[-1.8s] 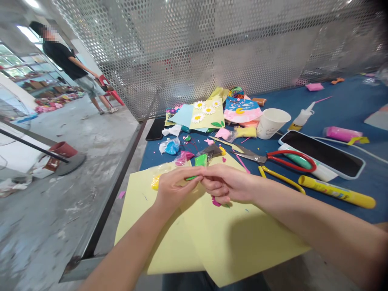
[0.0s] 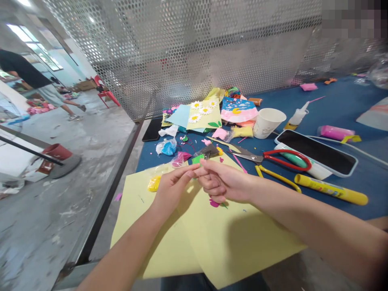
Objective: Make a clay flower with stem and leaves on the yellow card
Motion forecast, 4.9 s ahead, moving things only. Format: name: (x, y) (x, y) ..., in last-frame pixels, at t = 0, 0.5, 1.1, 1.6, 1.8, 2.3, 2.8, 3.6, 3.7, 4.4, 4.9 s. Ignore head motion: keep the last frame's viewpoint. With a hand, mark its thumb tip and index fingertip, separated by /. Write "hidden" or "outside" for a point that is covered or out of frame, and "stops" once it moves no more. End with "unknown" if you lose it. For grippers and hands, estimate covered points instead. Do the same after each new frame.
left hand: (194, 171)/(200, 166) (189, 168)/(198, 163) (193, 170)/(199, 163) (197, 171)/(199, 162) (199, 178)/(196, 158) (195, 176)/(196, 162) (195, 176)/(198, 167) (190, 170)/(192, 170) (190, 170)/(192, 171) (187, 170)/(191, 170) (186, 170)/(187, 173)
right hand: (196, 165)/(198, 179) (198, 160)/(199, 176) (198, 161)/(195, 179) (199, 159)/(197, 177) (201, 156)/(205, 175) (203, 155)/(203, 174) (194, 171)/(201, 179) (196, 170)/(194, 170) (196, 170)/(195, 170) (197, 168)/(194, 165) (197, 167)/(196, 168)

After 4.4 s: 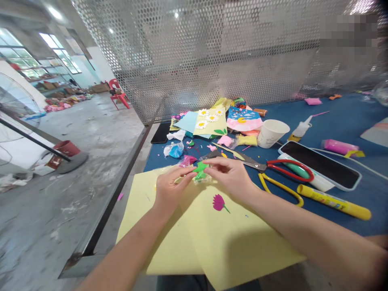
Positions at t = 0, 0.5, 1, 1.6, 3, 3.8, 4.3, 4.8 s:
green clay leaf: (199, 170) (200, 170) (197, 173) (198, 193) (202, 200) stops
left hand: (194, 172)/(197, 172) (193, 172)/(194, 174) (199, 176)/(198, 172) (179, 166)/(176, 148) (201, 173)/(203, 169) (200, 174)/(202, 169) (203, 175)/(203, 167) (200, 166)/(192, 171)
right hand: (203, 170)/(200, 168) (204, 169)/(202, 171) (202, 174)/(198, 171) (203, 188)/(200, 192) (213, 170)/(208, 175) (205, 173)/(202, 169) (205, 167)/(202, 169) (206, 165)/(202, 166)

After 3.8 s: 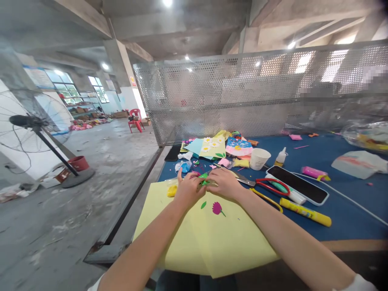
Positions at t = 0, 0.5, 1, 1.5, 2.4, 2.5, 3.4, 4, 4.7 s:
small bag of green clay: (204, 178) (206, 183) (209, 183) (205, 180) (205, 184) (206, 184) (206, 185) (206, 184) (205, 189)
left hand: (205, 186)/(206, 182) (207, 187)/(207, 180) (205, 178)/(198, 182) (203, 180)/(201, 185) (206, 180)/(204, 178) (206, 179)/(204, 178) (206, 180)/(205, 182) (204, 184)/(201, 187) (204, 181)/(202, 191)
right hand: (208, 186)/(206, 182) (209, 180)/(206, 182) (210, 178)/(206, 178) (207, 184)/(204, 183) (207, 185)/(208, 185) (207, 184)/(208, 184) (206, 186)/(208, 183) (209, 186)/(209, 187) (208, 181)/(208, 183)

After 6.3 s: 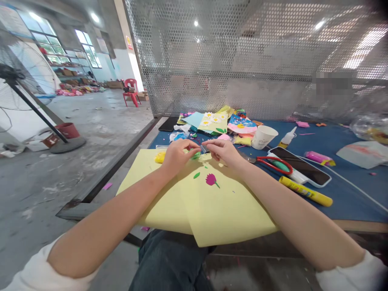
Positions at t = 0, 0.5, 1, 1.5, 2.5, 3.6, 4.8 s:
left hand: (202, 148)/(198, 150) (206, 154)/(196, 153) (201, 147)/(198, 150) (198, 145)/(200, 148) (201, 152)/(202, 148) (195, 151)/(190, 137) (196, 152)/(193, 139)
right hand: (205, 146)/(200, 146) (199, 153)/(197, 156) (204, 145)/(201, 150) (206, 144)/(201, 141) (203, 149)/(202, 151) (192, 169)/(182, 157) (194, 166)/(186, 161)

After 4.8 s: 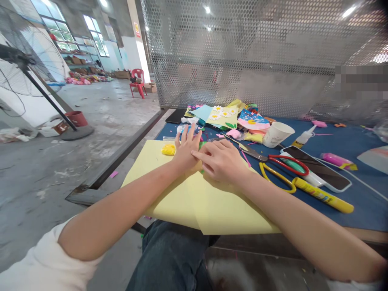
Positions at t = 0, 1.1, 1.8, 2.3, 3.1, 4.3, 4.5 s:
green clay piece: hidden hidden hidden hidden (201, 143) (209, 140) (210, 140)
left hand: (204, 145)/(201, 132) (210, 143)/(198, 126) (212, 148)/(197, 124) (209, 151)/(201, 124) (212, 145)/(213, 140) (210, 141)/(208, 141) (209, 141)/(208, 140)
right hand: (203, 160)/(194, 155) (206, 159)/(192, 152) (207, 161)/(194, 152) (199, 160)/(190, 155) (209, 142)/(212, 146) (209, 140)/(208, 144) (210, 139)/(210, 145)

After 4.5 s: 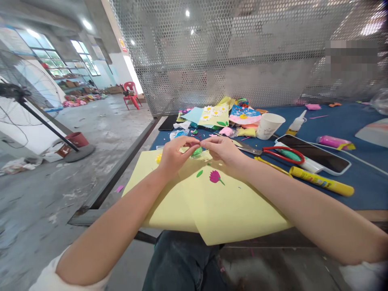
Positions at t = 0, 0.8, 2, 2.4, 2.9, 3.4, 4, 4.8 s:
green clay leaf: (199, 173) (199, 173) (197, 172) (197, 165) (199, 146) (199, 144) stops
green clay piece: (200, 144) (201, 162) (199, 169) (199, 164) (200, 146) (200, 144) stops
left hand: (199, 145)/(198, 143) (191, 141)/(195, 140) (192, 144)/(196, 139) (193, 144)/(198, 144) (200, 149)/(199, 152) (200, 149)/(200, 139) (200, 145)/(199, 140) (198, 144)/(198, 142)
right hand: (200, 143)/(202, 148) (200, 160)/(202, 164) (206, 170)/(200, 173) (205, 163)/(202, 165) (204, 150)/(202, 148) (206, 145)/(202, 147) stops

